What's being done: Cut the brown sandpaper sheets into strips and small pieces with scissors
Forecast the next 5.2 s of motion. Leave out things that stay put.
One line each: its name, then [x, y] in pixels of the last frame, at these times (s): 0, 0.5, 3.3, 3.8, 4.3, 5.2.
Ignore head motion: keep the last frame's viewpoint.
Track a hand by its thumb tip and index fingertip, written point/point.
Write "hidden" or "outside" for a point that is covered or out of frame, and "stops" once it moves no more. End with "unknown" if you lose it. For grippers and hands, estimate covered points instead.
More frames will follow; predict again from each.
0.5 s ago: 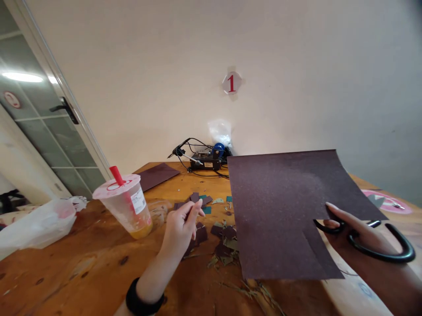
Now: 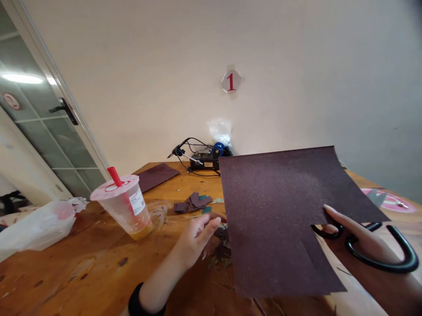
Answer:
large notched brown sandpaper sheet: hidden [280, 213] [280, 214] [279, 215] [277, 217] [202, 151]
black-handled scissors: hidden [356, 245] hidden hidden [354, 248] [321, 247]
left hand: [220, 218]/[223, 227] [231, 231]/[222, 246] [232, 232]/[218, 251] [232, 233]/[218, 251] [241, 243]/[224, 265] [195, 202]/[187, 225]

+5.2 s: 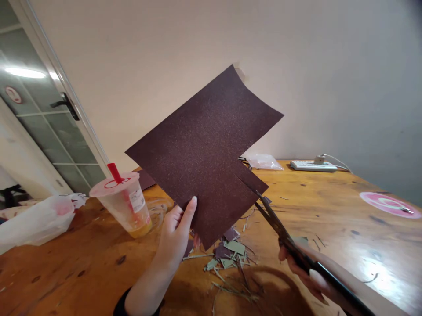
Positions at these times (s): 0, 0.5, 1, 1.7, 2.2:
large notched brown sandpaper sheet: [204, 149] [243, 167] [246, 182] stops
black-handled scissors: [325, 251] [307, 249] [308, 250] [309, 252] [308, 256]
left hand: [196, 201]/[187, 224] [223, 215]/[206, 243] [230, 225]/[227, 261] stops

